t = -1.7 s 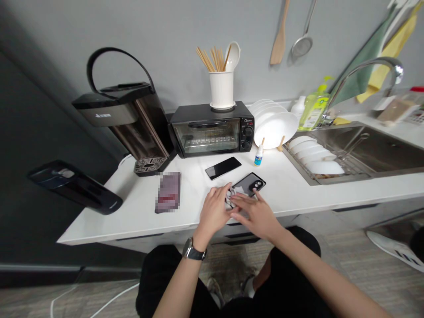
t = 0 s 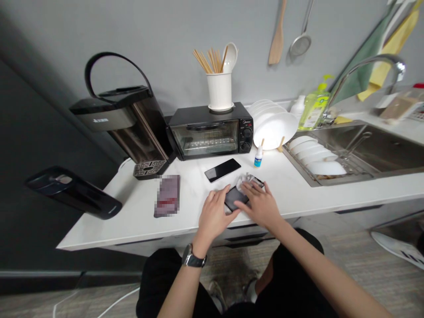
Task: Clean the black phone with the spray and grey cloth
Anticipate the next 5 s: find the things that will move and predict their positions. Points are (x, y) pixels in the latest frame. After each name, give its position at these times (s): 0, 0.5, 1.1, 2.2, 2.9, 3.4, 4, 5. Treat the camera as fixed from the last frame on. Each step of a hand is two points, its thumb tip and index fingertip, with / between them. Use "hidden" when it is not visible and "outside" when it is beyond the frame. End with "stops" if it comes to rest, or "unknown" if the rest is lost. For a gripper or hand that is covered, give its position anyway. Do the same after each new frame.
grey cloth: (246, 181) (236, 197) (235, 199) (254, 178) (252, 178) (241, 195) (257, 178) (235, 198)
right hand: (235, 206)/(237, 190) (238, 212)/(234, 197) (235, 215)/(231, 203) (238, 202)/(239, 189) (242, 198)/(240, 189) (248, 204)/(243, 196) (247, 196)/(245, 186) (246, 207)/(234, 207)

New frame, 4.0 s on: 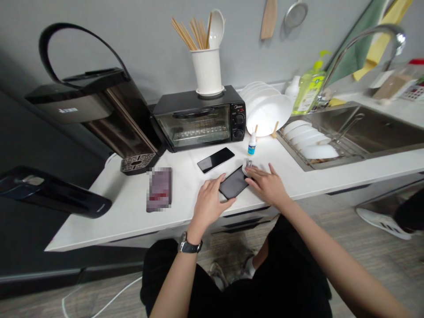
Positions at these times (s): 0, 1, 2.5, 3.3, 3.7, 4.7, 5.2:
grey cloth: (250, 167) (229, 188) (248, 170) (247, 171) (243, 170) (222, 172) (245, 168)
left hand: (233, 199)/(227, 174) (230, 198)/(223, 172) (223, 189)/(223, 192) (221, 188)/(223, 189) (223, 188)/(223, 190) (220, 190)/(222, 193) (223, 189)/(225, 189)
right hand: (241, 186)/(239, 175) (240, 196)/(228, 197) (241, 185)/(235, 172) (232, 191)/(233, 172) (243, 178)/(238, 170) (224, 200)/(217, 180) (241, 174)/(241, 162)

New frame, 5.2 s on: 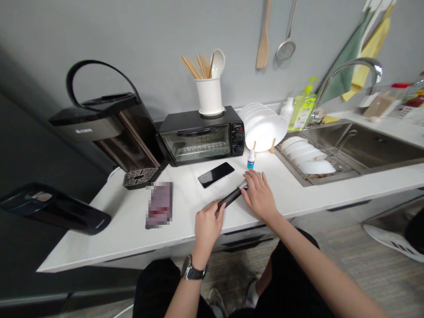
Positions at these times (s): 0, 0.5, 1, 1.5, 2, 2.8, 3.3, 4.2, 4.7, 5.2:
grey cloth: (244, 184) (236, 192) (218, 206) (224, 202) (245, 186) (228, 200) (249, 184) (226, 197) (239, 191) (245, 191)
left hand: (223, 205)/(225, 205) (222, 207)/(225, 207) (215, 211)/(220, 213) (218, 209)/(223, 210) (225, 206)/(227, 208) (222, 209)/(224, 212) (225, 207)/(226, 209) (221, 208)/(223, 214) (225, 205)/(225, 210) (226, 206)/(225, 210)
right hand: (240, 190)/(240, 177) (233, 204)/(232, 186) (206, 230)/(209, 202) (217, 213)/(219, 193) (234, 193)/(239, 182) (216, 215)/(223, 192) (241, 190)/(245, 176) (215, 209)/(221, 192) (237, 185)/(236, 187) (244, 186)/(243, 189)

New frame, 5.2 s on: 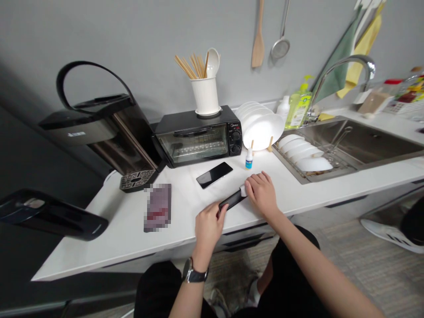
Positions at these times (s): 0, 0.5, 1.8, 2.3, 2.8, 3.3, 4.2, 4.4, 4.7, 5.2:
grey cloth: (244, 190) (223, 209) (214, 210) (209, 207) (224, 197) (238, 186) (212, 210) (239, 186) (213, 208) (219, 206)
left hand: (226, 206)/(225, 211) (219, 211)/(224, 208) (218, 211)/(220, 213) (214, 214)/(219, 220) (218, 209)/(221, 213) (222, 206)/(223, 210) (216, 211)/(219, 209) (223, 206)/(224, 209) (218, 210)/(221, 210) (219, 209)/(222, 209)
right hand: (243, 185)/(242, 188) (223, 207)/(223, 199) (212, 217)/(213, 201) (207, 220)/(208, 200) (217, 208)/(219, 191) (230, 192)/(233, 183) (206, 233)/(207, 205) (233, 195)/(236, 181) (206, 230)/(212, 201) (213, 218)/(220, 197)

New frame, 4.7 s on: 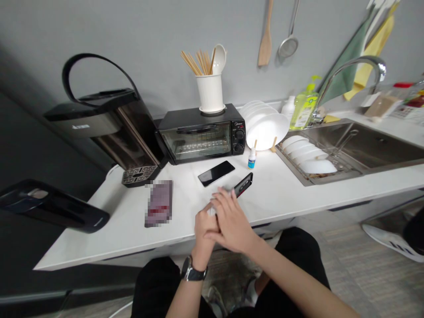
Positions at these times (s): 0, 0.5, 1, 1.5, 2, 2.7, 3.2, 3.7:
black phone with camera bump: (234, 193) (237, 193) (226, 182) (232, 188) (234, 192) (235, 197) (233, 201) (235, 197)
grey cloth: (214, 206) (220, 204) (258, 182) (244, 172) (250, 173) (229, 183) (244, 167) (232, 182)
left hand: (218, 208)/(222, 208) (220, 207)/(223, 207) (211, 186)/(209, 188) (232, 186)/(232, 185) (233, 192)/(239, 196) (233, 194)/(238, 194) (232, 197)/(236, 200) (233, 195)/(237, 196)
right hand: (206, 227)/(213, 199) (214, 215)/(221, 195) (270, 175)/(269, 187) (256, 182)/(246, 185) (230, 187)/(218, 182) (226, 187)/(223, 183) (228, 184)/(220, 185) (231, 183)/(227, 181)

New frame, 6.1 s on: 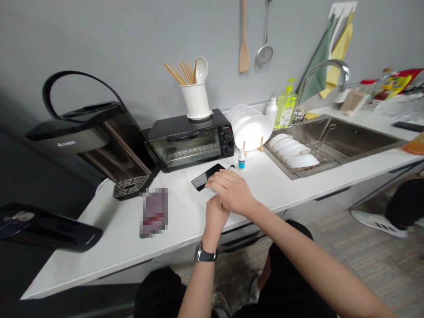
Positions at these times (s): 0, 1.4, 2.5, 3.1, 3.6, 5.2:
grey cloth: (213, 187) (215, 184) (230, 178) (227, 180) (226, 182) (212, 204)
right hand: (215, 188)/(204, 191) (217, 190)/(210, 193) (230, 185)/(224, 178) (229, 183)/(217, 177) (230, 183)/(220, 182) (211, 210)/(207, 198)

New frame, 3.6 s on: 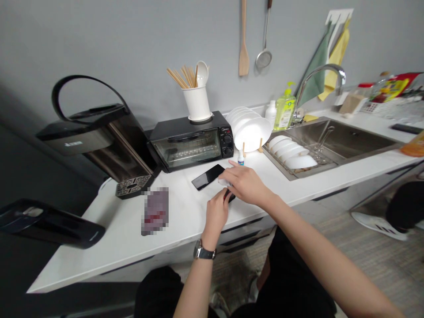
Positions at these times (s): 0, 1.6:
black phone with camera bump: (229, 194) (238, 193)
grey cloth: (225, 181) (211, 203)
right hand: (229, 183)/(219, 182) (211, 209)/(207, 197)

